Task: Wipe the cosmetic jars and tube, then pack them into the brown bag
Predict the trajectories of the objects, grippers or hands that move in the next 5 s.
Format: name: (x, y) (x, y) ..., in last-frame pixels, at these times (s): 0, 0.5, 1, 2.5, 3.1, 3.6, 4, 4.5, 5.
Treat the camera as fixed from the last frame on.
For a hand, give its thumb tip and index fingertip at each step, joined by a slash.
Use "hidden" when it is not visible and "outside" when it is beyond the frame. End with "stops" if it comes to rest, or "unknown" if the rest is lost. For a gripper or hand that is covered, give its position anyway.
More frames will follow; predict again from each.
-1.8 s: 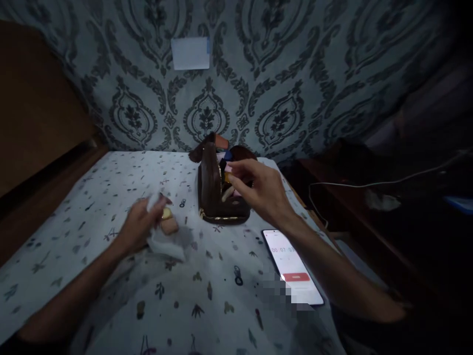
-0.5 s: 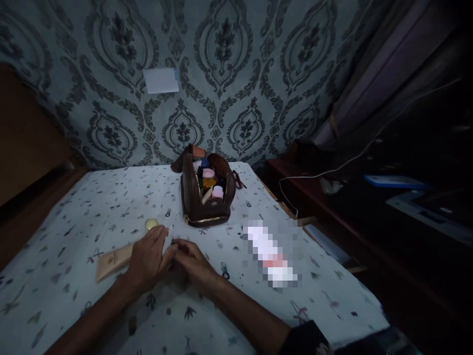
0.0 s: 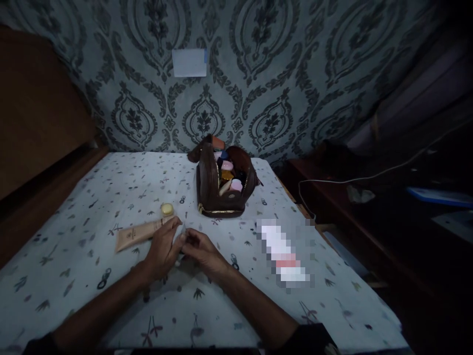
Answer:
white wipe: (178, 237) hidden hidden (170, 244) (193, 231) (181, 242) (164, 229) (180, 240) (175, 238)
dark jar with black lid: hidden (187, 240) (181, 252) (183, 234) (197, 235) (188, 227) (190, 223) (188, 237) (178, 235)
left hand: (185, 230)/(186, 239) (184, 228)/(182, 232) (185, 226)/(179, 231) (167, 217)/(182, 215) (199, 251)/(196, 216) (191, 238)/(190, 216) (159, 210)/(164, 201) (191, 248)/(193, 221) (181, 239)/(185, 225)
right hand: (178, 245)/(179, 238) (173, 258)/(179, 228) (169, 270)/(171, 246) (182, 242)/(181, 228) (196, 220)/(192, 229) (185, 232)/(188, 222) (187, 230)/(193, 217) (189, 229)/(187, 231) (184, 237)/(183, 231)

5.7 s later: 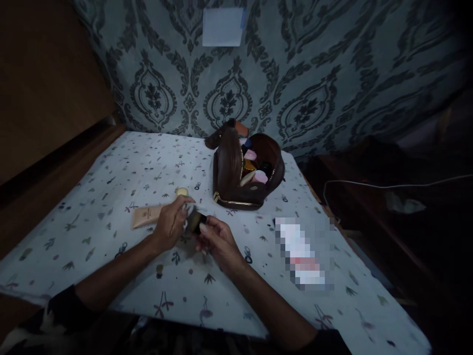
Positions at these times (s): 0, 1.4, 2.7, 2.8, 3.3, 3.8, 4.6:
dark jar with black lid: (196, 222) (197, 219) (199, 224) (200, 220) (203, 219) (209, 212) (264, 155)
left hand: (187, 209)/(196, 207) (204, 224)/(206, 210) (200, 216)/(205, 212) (205, 226)/(209, 209) (200, 219)/(209, 210) (202, 219)/(206, 207) (205, 227)/(206, 224)
right hand: (200, 223)/(199, 230) (207, 217)/(202, 221) (204, 217)/(196, 221) (208, 214)/(198, 221) (207, 218)/(204, 218) (209, 220)/(215, 205) (263, 158)/(264, 146)

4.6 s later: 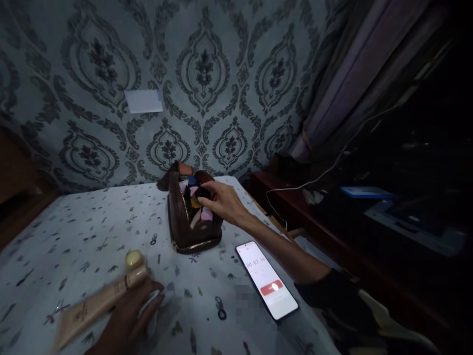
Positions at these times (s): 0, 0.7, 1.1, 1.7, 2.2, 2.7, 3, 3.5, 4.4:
white wipe: hidden hidden hidden (145, 291) (144, 284) (144, 276) (174, 279) (164, 292) (153, 303)
dark jar with black lid: (202, 194) (196, 197) (195, 197) (193, 197) stops
small jar with yellow lid: (134, 260) (134, 260) (134, 260) (134, 260) (136, 251) (159, 272) hidden hidden (164, 274)
left hand: (158, 299)/(162, 290) (160, 301)/(164, 290) (162, 299)/(166, 291) (146, 274)/(152, 276) (144, 254)/(140, 251) (160, 278)/(162, 257) (162, 307)/(175, 288) (160, 297)/(170, 275) (152, 295)/(160, 269)
right hand: (200, 199)/(198, 188) (194, 202)/(190, 194) (198, 203)/(189, 190) (202, 198)/(188, 192) (181, 231)/(169, 233) (161, 277)/(161, 267) (166, 280)/(169, 270) (165, 282)/(165, 274) (162, 287)/(164, 277)

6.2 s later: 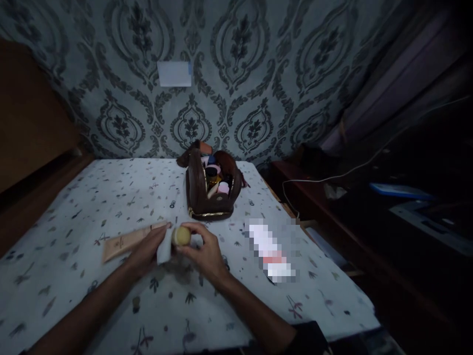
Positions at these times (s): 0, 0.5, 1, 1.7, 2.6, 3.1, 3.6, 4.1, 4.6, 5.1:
white wipe: (165, 247) (168, 248) (172, 260) (169, 254) (136, 219) (147, 236) (139, 222) (131, 204) (131, 210) (137, 210)
small jar with yellow lid: (182, 236) (182, 235) (185, 232) (216, 159) (213, 161) stops
beige cosmetic tube: (132, 242) (132, 242) (132, 242) (132, 242) (132, 242) (132, 242) (145, 251) (149, 238) (149, 231) (157, 239)
left hand: (175, 222)/(178, 233) (174, 225)/(178, 238) (179, 236)/(184, 240) (176, 229)/(179, 230) (133, 200)/(131, 213) (148, 243)/(152, 229) (164, 253)/(172, 232) (129, 195)/(139, 198) (124, 196)/(131, 197) (138, 204)/(137, 195)
right hand: (177, 246)/(180, 226) (177, 243)/(182, 227) (183, 244)/(182, 224) (217, 161)/(216, 160) (220, 163)/(216, 162) (168, 228)/(161, 221) (161, 241)/(165, 250) (163, 246)/(160, 247) (155, 253)/(158, 236) (168, 236)/(167, 242)

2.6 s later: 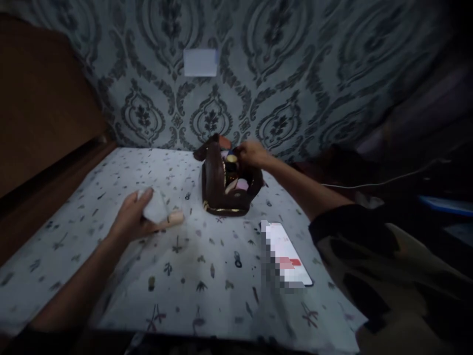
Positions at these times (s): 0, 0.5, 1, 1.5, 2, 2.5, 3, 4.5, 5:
white wipe: (154, 208) (162, 226) (157, 212) (151, 194) (151, 199) (155, 200) (155, 206) (163, 203) (182, 230)
beige cosmetic tube: (159, 225) (159, 225) (164, 240) (169, 228) (169, 221) (176, 229) (180, 235) (180, 242) (186, 234)
left hand: (154, 190)/(150, 202) (163, 233)/(166, 220) (179, 244)/(188, 225) (150, 185)/(159, 189) (146, 186)/(151, 187) (157, 195)/(156, 186) (161, 202)/(159, 195) (168, 202)/(173, 195) (183, 233)/(189, 224)
right hand: (239, 161)/(234, 160) (184, 220)/(177, 213) (178, 232)/(180, 242) (180, 238)/(176, 238) (172, 243)/(174, 227) (184, 229)/(182, 234) (185, 228)/(179, 230) (185, 233)/(177, 239) (192, 224)/(185, 230)

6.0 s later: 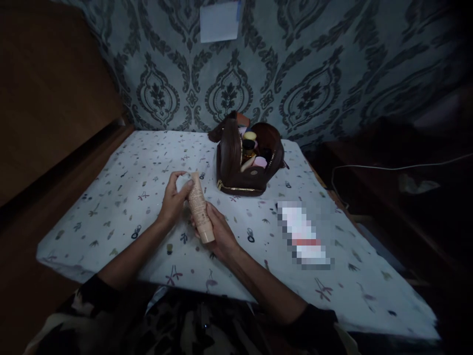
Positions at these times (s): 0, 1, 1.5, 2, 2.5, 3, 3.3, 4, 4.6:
white wipe: (183, 183) (209, 213) (207, 206) (205, 200) (203, 193) (219, 228) (199, 196) (214, 202) (206, 221)
beige cosmetic tube: (200, 208) (211, 203) (205, 214) (202, 211) (209, 208) (208, 208) (207, 208) (216, 201) (217, 202)
left hand: (193, 181)/(189, 177) (214, 220)/(219, 202) unknown
right hand: (205, 202)/(197, 203) (216, 196)/(209, 197) (205, 203)/(197, 209) (203, 207)/(195, 204) (211, 200)/(207, 198) unknown

